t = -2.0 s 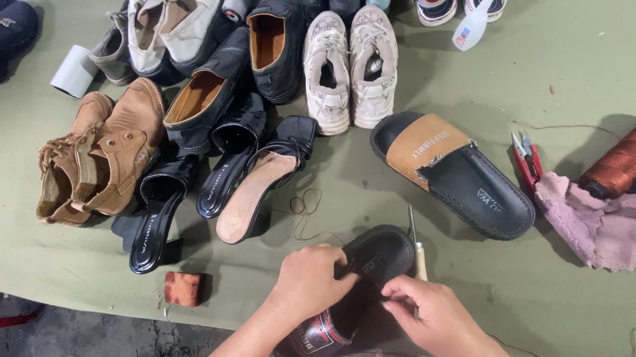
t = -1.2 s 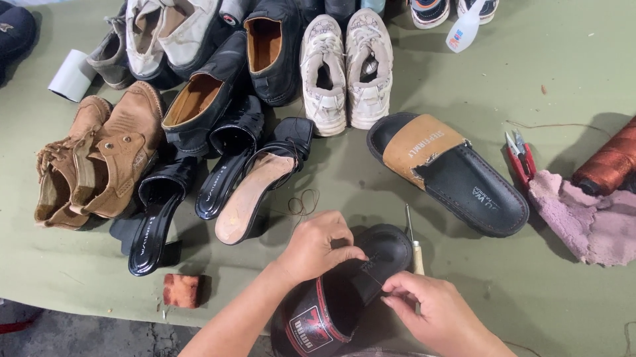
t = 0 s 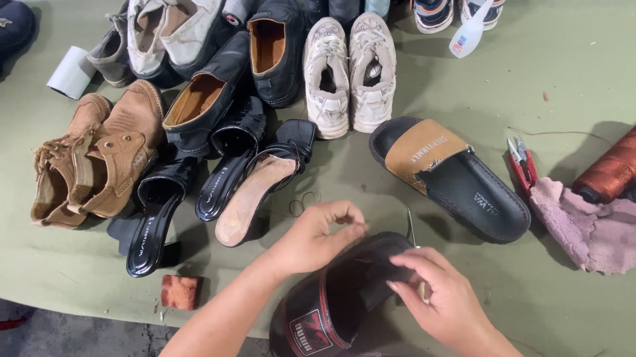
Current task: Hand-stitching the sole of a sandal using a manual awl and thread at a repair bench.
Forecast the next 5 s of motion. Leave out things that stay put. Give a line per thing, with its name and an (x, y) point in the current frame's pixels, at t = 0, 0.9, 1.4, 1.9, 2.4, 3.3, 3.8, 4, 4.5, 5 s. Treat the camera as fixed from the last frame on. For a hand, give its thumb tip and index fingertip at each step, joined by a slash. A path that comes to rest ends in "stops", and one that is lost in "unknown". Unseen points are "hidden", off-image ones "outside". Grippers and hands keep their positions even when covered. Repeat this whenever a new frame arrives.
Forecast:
length of brown stitching thread: (378, 248) (369, 264) (368, 247) (361, 249) (361, 253) (363, 254) stops
left hand: (364, 227)/(360, 235) (342, 234)/(335, 249) (356, 237)/(355, 245) (345, 207)/(345, 211) (346, 226)/(339, 235) (354, 237)/(353, 245) (344, 244)/(347, 248) (350, 242)/(347, 254) (353, 229)/(353, 239) (343, 228)/(345, 238)

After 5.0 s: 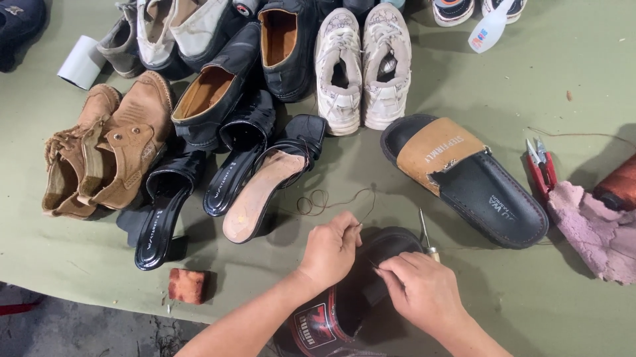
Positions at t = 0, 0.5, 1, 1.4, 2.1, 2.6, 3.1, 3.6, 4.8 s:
wooden-handled awl: (432, 253) (432, 253) (432, 253) (431, 271) (402, 292) (403, 292) (403, 291) (402, 294) (393, 285)
length of brown stitching thread: (370, 260) (391, 258) (399, 272) (387, 263) (375, 256) (374, 256) (376, 256) (376, 257) (367, 251)
right hand: (384, 267)/(386, 274) (489, 287)/(487, 281) (497, 290)/(491, 282) (435, 294)/(438, 255) (409, 311)/(404, 277) (410, 310)/(403, 278) (409, 314)/(407, 277) (411, 311)/(402, 279) (404, 307)/(392, 276)

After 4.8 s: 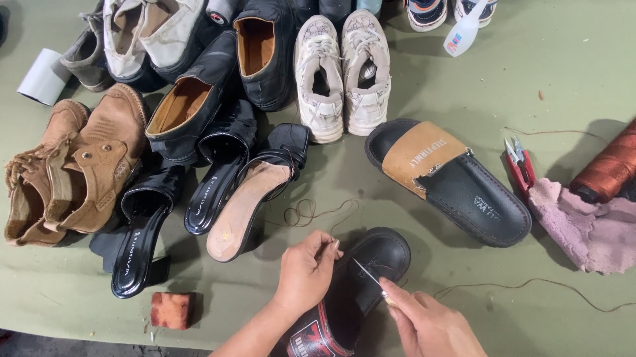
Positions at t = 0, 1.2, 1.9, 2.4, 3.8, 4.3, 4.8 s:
black slide sandal with red-trimmed strap: (345, 296) (346, 286) (339, 294) (340, 294) (344, 293) (346, 303) (352, 306)
wooden-handled awl: (386, 292) (366, 273) (369, 270) (371, 270) (376, 284) (386, 298) (400, 310)
length of brown stitching thread: (358, 259) (344, 247) (343, 241) (344, 242) (340, 246) (347, 253) (358, 264)
left hand: (334, 244)/(334, 252) (333, 246)/(333, 254) (348, 214)/(347, 223) (339, 222)/(342, 224) (338, 263)/(338, 244) (339, 266)/(336, 252) (348, 271)/(344, 254)
right hand: (397, 312)/(384, 282) (377, 300)/(362, 264) (382, 294)/(368, 268) (383, 295)/(372, 267) (379, 289)/(366, 270) (400, 304)/(380, 283) unknown

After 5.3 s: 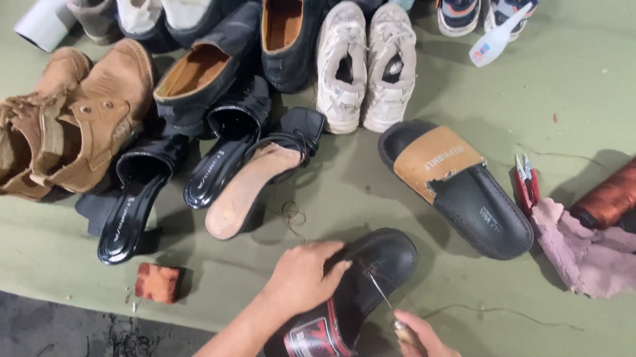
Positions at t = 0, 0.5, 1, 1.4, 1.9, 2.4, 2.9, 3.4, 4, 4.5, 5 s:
black slide sandal with red-trimmed strap: (344, 297) (348, 302) (347, 302) (353, 300) (352, 306) (356, 306) (350, 311) (347, 306) (346, 309) (348, 306) (365, 306)
wooden-handled awl: (399, 323) (447, 304) (457, 269) (414, 241) stops
length of brown stitching thread: (368, 270) (377, 269) (377, 264) (366, 266) (372, 269) (372, 268) (373, 281) (374, 277) (394, 285) (430, 321) (403, 283)
left hand: (344, 264)/(336, 259) (341, 270)/(355, 277) (365, 260)/(365, 263) (359, 256)/(362, 259) (367, 265)/(359, 269) (366, 264)/(355, 276) (364, 278)/(361, 280) (367, 273)/(355, 279) (365, 274)/(374, 281) (367, 288)/(368, 291) (380, 285)/(367, 292)
right hand: (407, 350)/(398, 315) (439, 321)/(443, 282) (433, 290)/(441, 275) (371, 277)/(379, 279) (379, 273)/(379, 280) (379, 271)/(381, 281) (378, 290)/(383, 282) (382, 279)/(389, 287) (418, 295)/(410, 289) outside/(492, 348) (431, 315)/(436, 284)

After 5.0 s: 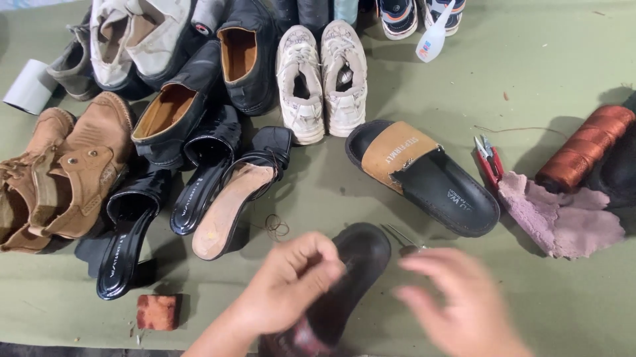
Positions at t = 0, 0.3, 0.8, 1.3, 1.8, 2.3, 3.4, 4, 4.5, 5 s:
black slide sandal with red-trimmed strap: (336, 293) (336, 293) (336, 293) (327, 297) (320, 292) (321, 291) (325, 300) (322, 314) (323, 306) (317, 290)
length of brown stitching thread: (363, 263) (342, 323) (369, 291) (336, 264) (339, 253) (318, 243) (352, 277) (338, 263) (341, 259) (338, 247)
left hand: (341, 267)/(333, 276) (322, 341)/(327, 348) (315, 274)/(318, 251) (312, 287)/(303, 269) (325, 237)/(328, 244) (261, 201)/(263, 202) (358, 284)/(351, 278) (322, 255)/(322, 267) (335, 240)/(336, 248) (326, 226)/(321, 235)
right hand: (405, 291)/(405, 262) (370, 340)/(371, 337) (497, 283)/(497, 281) (349, 286)/(356, 252) (346, 281)/(363, 278) (348, 280)/(364, 284) (366, 281)/(359, 271) (351, 273)/(356, 274) (348, 280)/(351, 281) (337, 290)/(346, 292)

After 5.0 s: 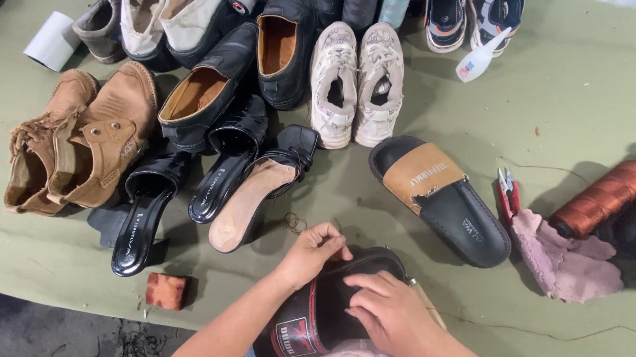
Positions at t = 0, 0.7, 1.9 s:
left hand: (343, 238)/(337, 247) (337, 230)/(332, 241) (294, 232)/(293, 242)
right hand: (349, 307)/(357, 309) (355, 295)/(365, 303) (418, 307)/(428, 282)

